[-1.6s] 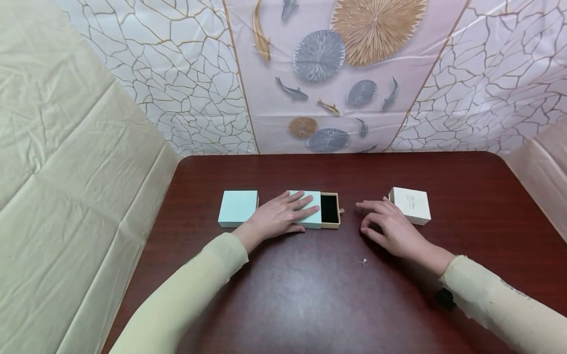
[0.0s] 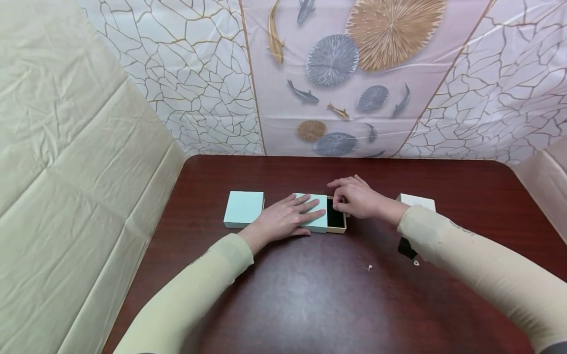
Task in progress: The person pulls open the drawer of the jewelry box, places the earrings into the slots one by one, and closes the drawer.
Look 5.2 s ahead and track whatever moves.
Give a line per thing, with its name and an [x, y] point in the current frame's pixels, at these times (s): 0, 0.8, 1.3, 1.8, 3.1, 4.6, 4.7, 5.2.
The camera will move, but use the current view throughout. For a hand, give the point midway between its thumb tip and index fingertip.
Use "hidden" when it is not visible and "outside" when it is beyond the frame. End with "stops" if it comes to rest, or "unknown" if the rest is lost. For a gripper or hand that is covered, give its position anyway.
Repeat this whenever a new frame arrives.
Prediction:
right hand: [341, 207] [339, 209] [340, 207] [340, 207] [341, 210] [358, 213] [360, 216] [371, 232]

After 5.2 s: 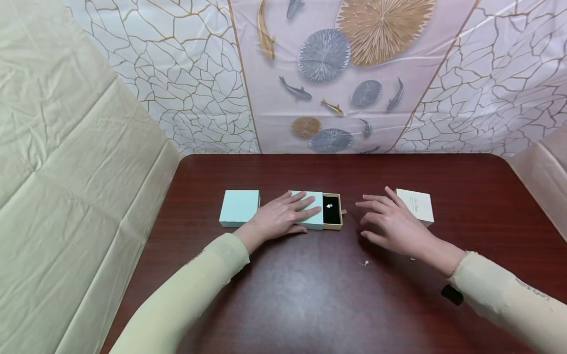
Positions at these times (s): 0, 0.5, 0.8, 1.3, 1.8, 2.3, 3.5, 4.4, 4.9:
small pearl earring: [366, 263] [366, 263] [366, 263] [366, 263] [363, 262] hidden hidden [357, 232] [344, 216]
right hand: [367, 229] [370, 247] [369, 254] [368, 261] [368, 261] [369, 255] [369, 250] [365, 232] [352, 215]

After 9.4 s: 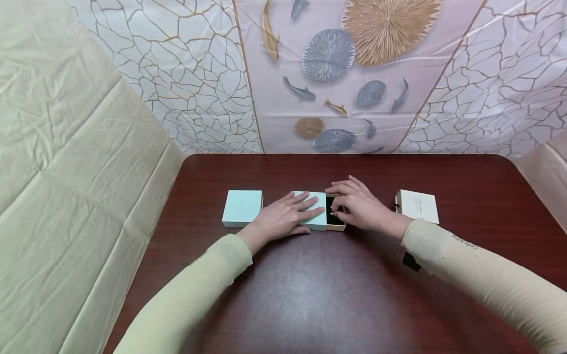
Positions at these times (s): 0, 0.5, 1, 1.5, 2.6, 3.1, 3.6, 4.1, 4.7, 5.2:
right hand: [340, 213] [340, 213] [341, 214] [347, 209] [353, 214] [352, 215] [347, 213] [345, 213] unknown

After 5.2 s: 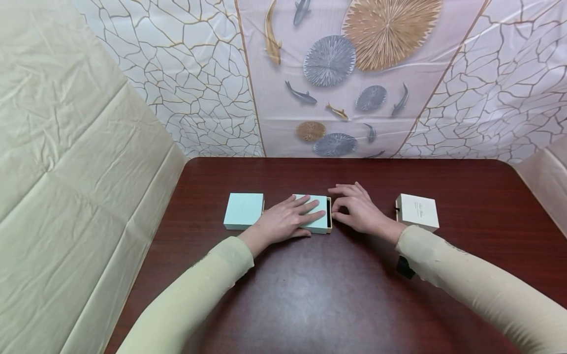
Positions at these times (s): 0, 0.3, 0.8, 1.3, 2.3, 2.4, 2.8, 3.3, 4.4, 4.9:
white jewelry box: [417, 211] [417, 211] [417, 211] [417, 211] [417, 211] [417, 211] [416, 213] [416, 212] [399, 213] [386, 212]
right hand: [339, 215] [337, 216] [335, 216] [338, 214] [387, 202] [392, 202] [408, 207] [410, 212] [393, 213] [383, 213]

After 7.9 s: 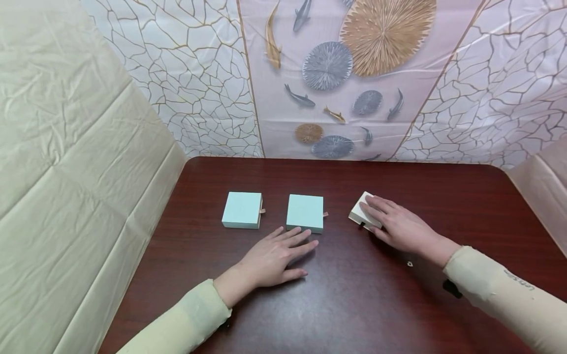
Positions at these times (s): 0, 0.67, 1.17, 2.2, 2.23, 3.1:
right hand: [371, 217] [372, 220] [371, 218] [357, 215] [357, 215] [359, 221]

